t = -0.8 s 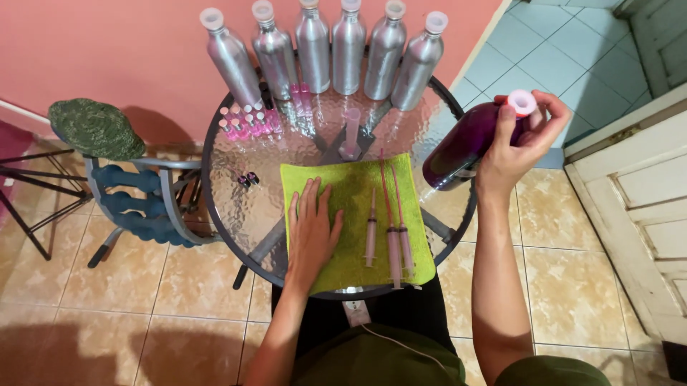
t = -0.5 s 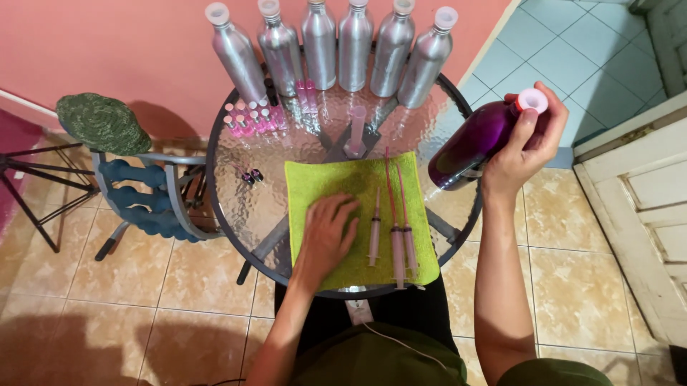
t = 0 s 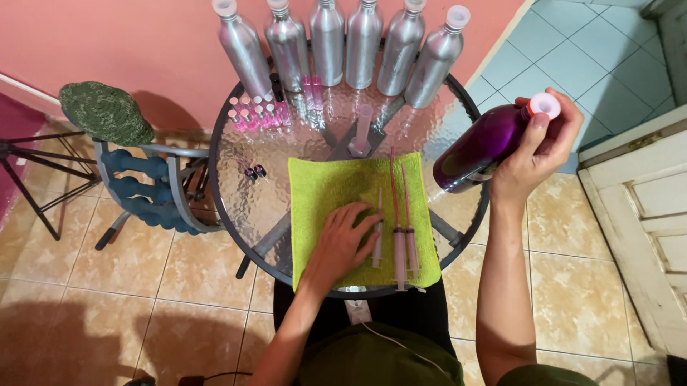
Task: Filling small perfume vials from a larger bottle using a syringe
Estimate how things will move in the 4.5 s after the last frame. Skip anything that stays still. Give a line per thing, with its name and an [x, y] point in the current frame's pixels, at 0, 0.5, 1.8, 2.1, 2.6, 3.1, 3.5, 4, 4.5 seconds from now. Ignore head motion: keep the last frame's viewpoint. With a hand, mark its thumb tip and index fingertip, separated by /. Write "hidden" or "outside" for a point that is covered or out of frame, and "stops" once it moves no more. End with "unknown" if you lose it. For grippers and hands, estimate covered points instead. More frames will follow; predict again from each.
white and red bottle cap: [544, 106] [543, 105] [544, 106] [549, 108] [554, 106] [545, 108] [550, 104] [497, 137] [373, 239]
left hand: [377, 233]/[381, 216] [381, 236]/[381, 212] [380, 234]/[374, 206] [381, 234]/[375, 207] [381, 237]/[377, 208] [380, 237]/[376, 210] [380, 236]/[377, 210] [375, 234]/[371, 210] [373, 266]/[360, 227]
right hand: [549, 116]/[547, 99] [546, 112]/[547, 99] [541, 112]/[550, 100] [531, 109]/[570, 106] [561, 113]/[580, 77] [526, 96]/[562, 121] [533, 109]/[543, 106] [503, 158]/[488, 125] [383, 242]/[368, 220]

